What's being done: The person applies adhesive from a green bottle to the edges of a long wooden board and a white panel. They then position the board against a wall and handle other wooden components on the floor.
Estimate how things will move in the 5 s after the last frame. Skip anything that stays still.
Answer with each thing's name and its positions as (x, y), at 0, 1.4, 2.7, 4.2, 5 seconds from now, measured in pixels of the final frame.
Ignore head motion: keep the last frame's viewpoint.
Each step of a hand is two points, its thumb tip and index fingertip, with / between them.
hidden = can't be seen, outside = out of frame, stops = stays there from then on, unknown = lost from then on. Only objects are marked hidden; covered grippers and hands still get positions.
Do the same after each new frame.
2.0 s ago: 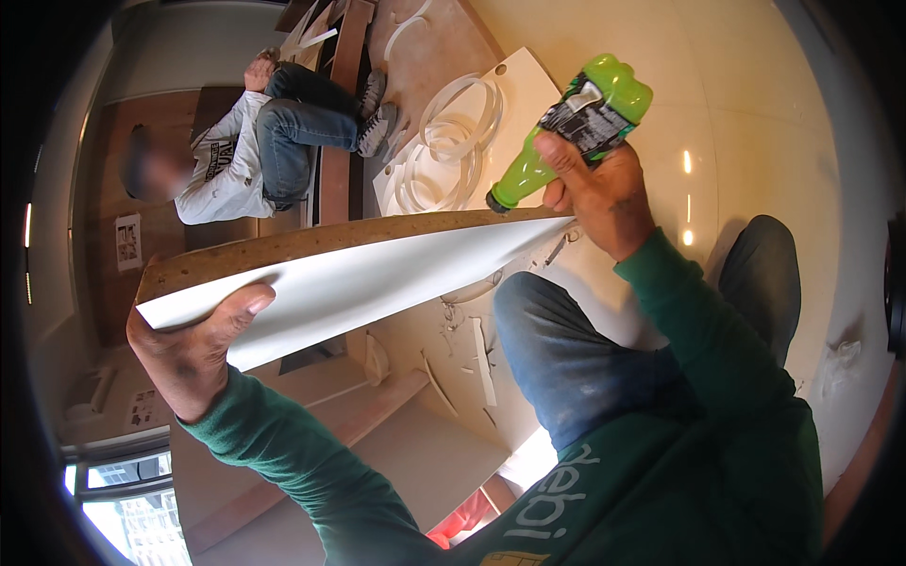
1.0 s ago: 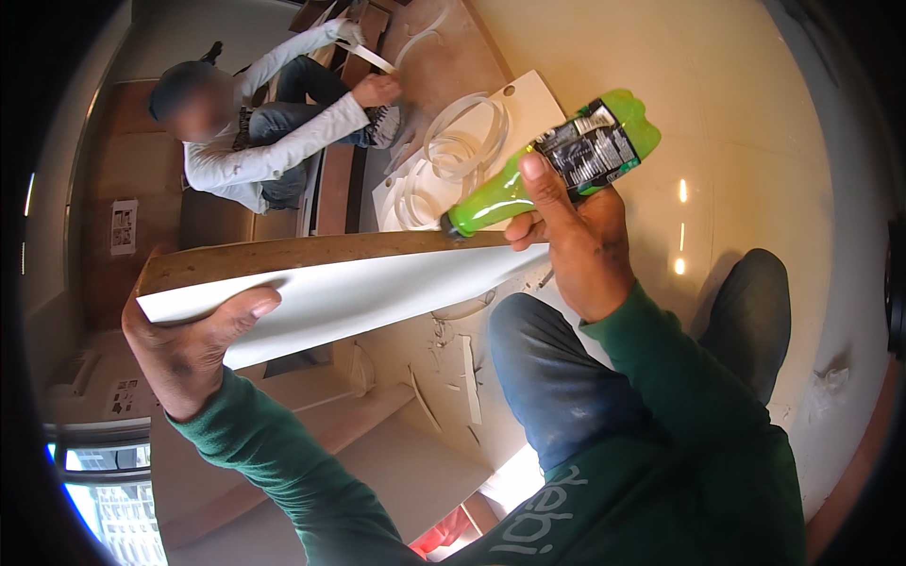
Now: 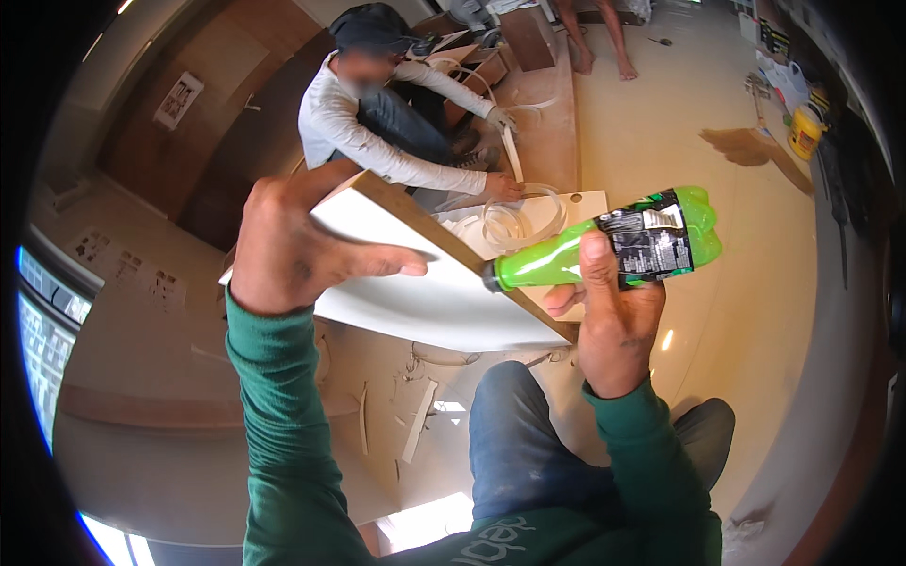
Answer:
green plastic glue bottle: (612, 243) (628, 216) (652, 289) (623, 272) (605, 291)
white laminated wooden panel: (418, 290) (438, 302) (460, 296) (441, 310) (448, 315)
left hand: (409, 272)/(369, 199) (411, 279)/(374, 206) (425, 262)/(390, 198) (383, 259)/(357, 218) (393, 284)/(356, 217)
right hand: (596, 232)/(576, 239) (586, 224)/(565, 206) (647, 278)/(624, 285) (601, 271)/(573, 268) (614, 277)/(587, 283)

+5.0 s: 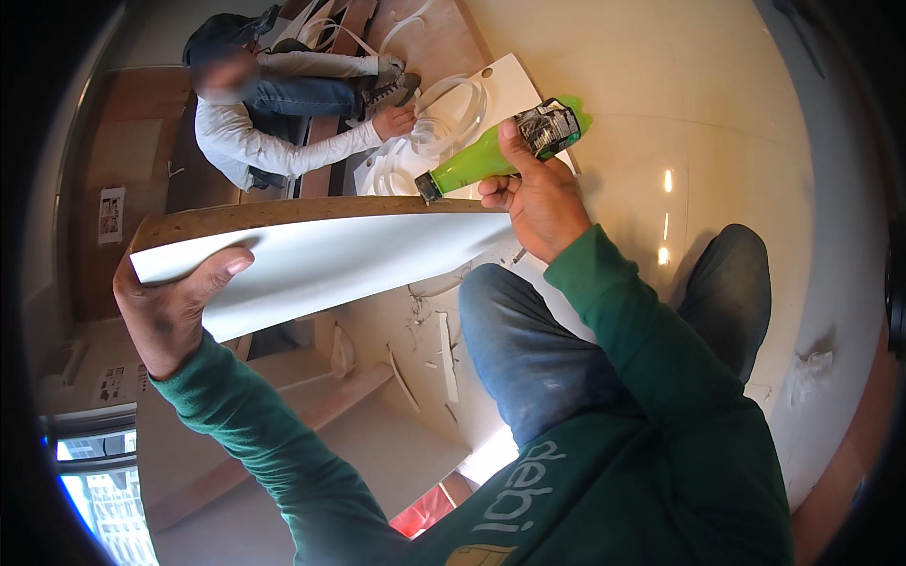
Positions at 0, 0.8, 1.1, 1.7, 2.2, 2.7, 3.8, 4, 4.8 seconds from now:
green plastic glue bottle: (512, 144) (533, 148) (475, 121) (551, 153) (560, 162) (557, 158) (580, 181) (567, 176) (582, 178)
white laminated wooden panel: (328, 258) (336, 257) (322, 260) (341, 251) (340, 249) (342, 245) (352, 253) stops
left hand: (250, 261)/(203, 224) (248, 260)/(200, 227) (247, 259)/(203, 225) (235, 259)/(200, 226) (224, 261)/(189, 226) (227, 254)/(183, 218) (210, 263)/(176, 228) (214, 266)/(175, 231) (190, 264)/(164, 231)
right hand: (509, 124)/(490, 146) (522, 133)/(508, 153) (445, 104)/(424, 137) (536, 145)/(524, 157) (531, 161)/(532, 172) (529, 158)/(530, 167) (564, 174)/(565, 181) (550, 168)/(550, 177) (565, 174)/(571, 178)

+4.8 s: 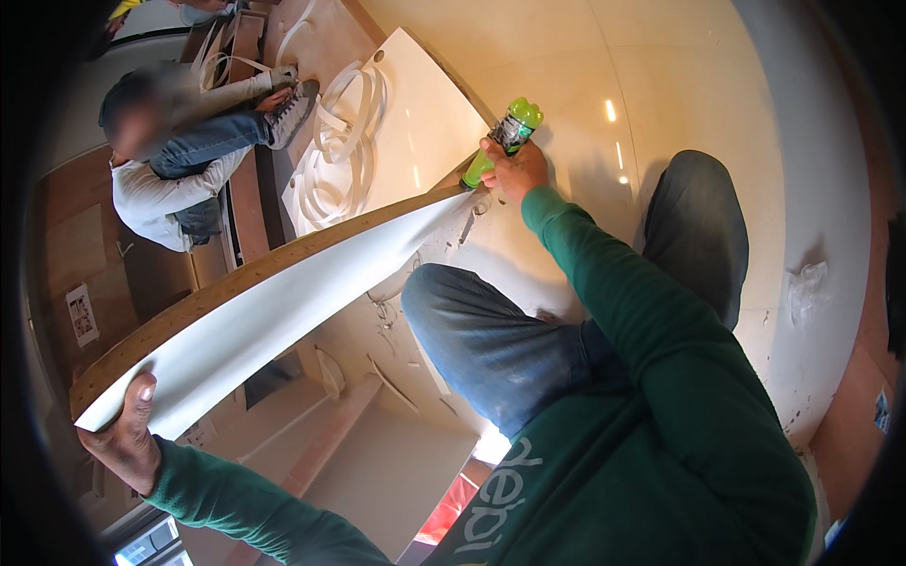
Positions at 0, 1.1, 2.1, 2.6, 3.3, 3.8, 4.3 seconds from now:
green plastic glue bottle: (504, 140) (465, 146) (665, 86) (779, 193) (787, 200) stops
white laminated wooden panel: (276, 304) (240, 334) hidden hidden (272, 309) (247, 335) (241, 353)
left hand: (134, 378)/(104, 357) (165, 396)/(113, 377) unknown
right hand: (482, 142)/(491, 144) (468, 127)/(454, 149) (672, 72)/(659, 85) (779, 190)/(769, 186) (794, 200)/(777, 192) (795, 229)/(783, 225) (418, 245)/(363, 222)

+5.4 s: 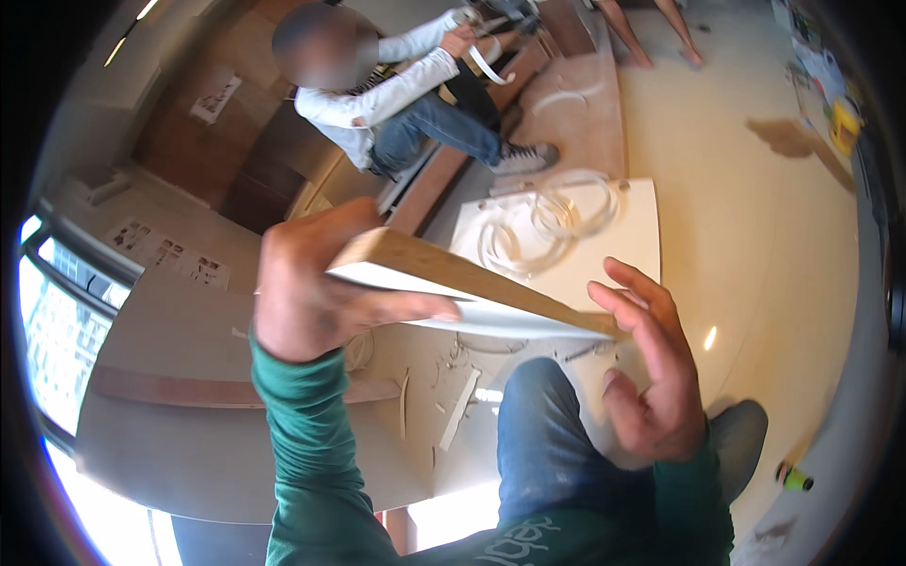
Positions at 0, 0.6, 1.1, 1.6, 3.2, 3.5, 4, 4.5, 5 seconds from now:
white laminated wooden panel: (460, 300) (408, 312) (402, 314) (437, 290) (390, 319) (280, 411) (250, 463) (275, 464) hidden
left hand: (447, 316)/(387, 244) (458, 302)/(398, 224) (451, 282)/(403, 220) (459, 263)/(398, 191) (422, 310)/(405, 259) (291, 376)/(291, 321) (242, 445)/(226, 401) (229, 399)/(213, 350) unknown
right hand: (631, 379)/(603, 294) (503, 303)/(444, 197) (493, 327)/(393, 227) unknown

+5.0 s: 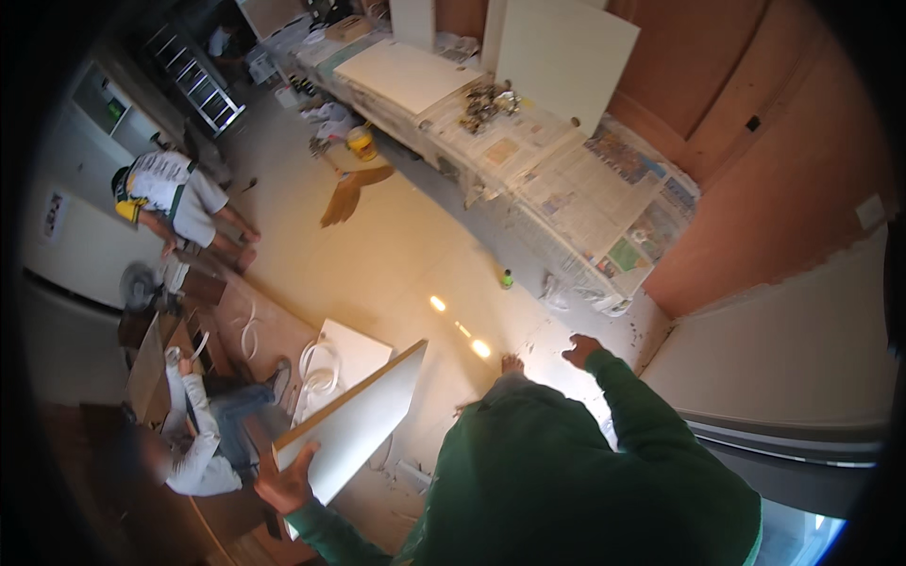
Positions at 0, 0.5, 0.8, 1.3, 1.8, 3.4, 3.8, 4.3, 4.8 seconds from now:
green plastic glue bottle: (507, 280) (507, 280) (507, 280) (507, 280) (507, 280) (507, 280) (495, 291) (413, 282) (268, 386)
white laminated wooden panel: (354, 424) (339, 299) (345, 239) (402, 91) (398, 86) (376, 330) (362, 338) (299, 454) outside
left hand: (315, 446)/(283, 443) (226, 320)/(162, 289) (85, 184)/(142, 150) unknown
right hand: (565, 354)/(574, 339) (506, 328)/(522, 254) (496, 310)/(509, 222) (533, 255)/(579, 176) (536, 250)/(605, 162) (527, 286)/(514, 309) (499, 286)/(491, 291) (417, 273)/(404, 273) (270, 387)/(259, 384)

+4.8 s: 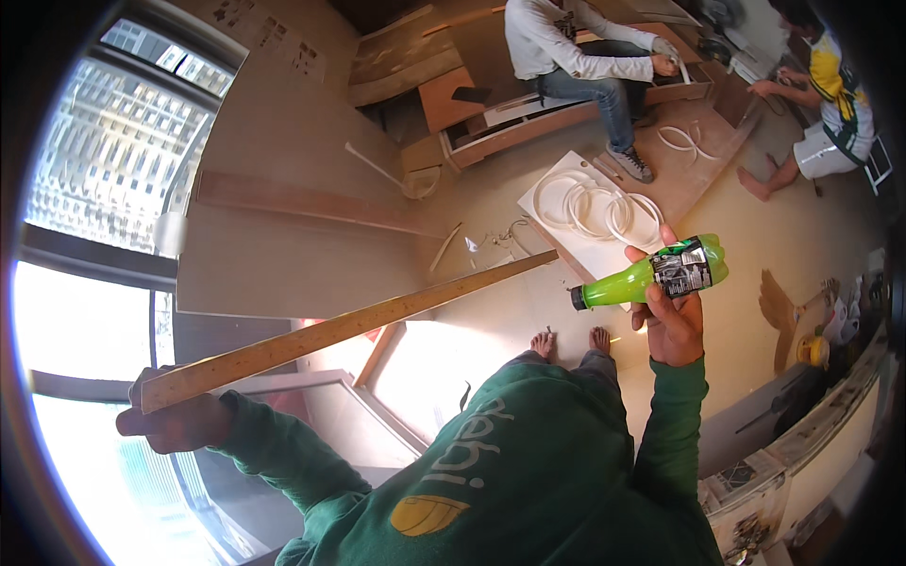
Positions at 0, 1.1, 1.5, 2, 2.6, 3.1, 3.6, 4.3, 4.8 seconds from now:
green plastic glue bottle: (657, 273) (337, 360) (303, 394) (317, 411) (298, 431) (280, 406) (285, 405) (251, 425) (287, 404)
white laminated wooden panel: (361, 323) (338, 528) (310, 533) (311, 529) (313, 535) (294, 526) (285, 518) stops
left hand: (136, 377)/(144, 388) outside outside outside outside outside outside outside outside
right hand: (657, 285)/(660, 237) (326, 353)/(330, 354) (294, 393)/(302, 396) (304, 406)/(317, 417) (278, 414)/(296, 437) (281, 414)/(269, 408) (290, 423)/(274, 412) (257, 452)/(238, 439) (294, 422)/(276, 408)

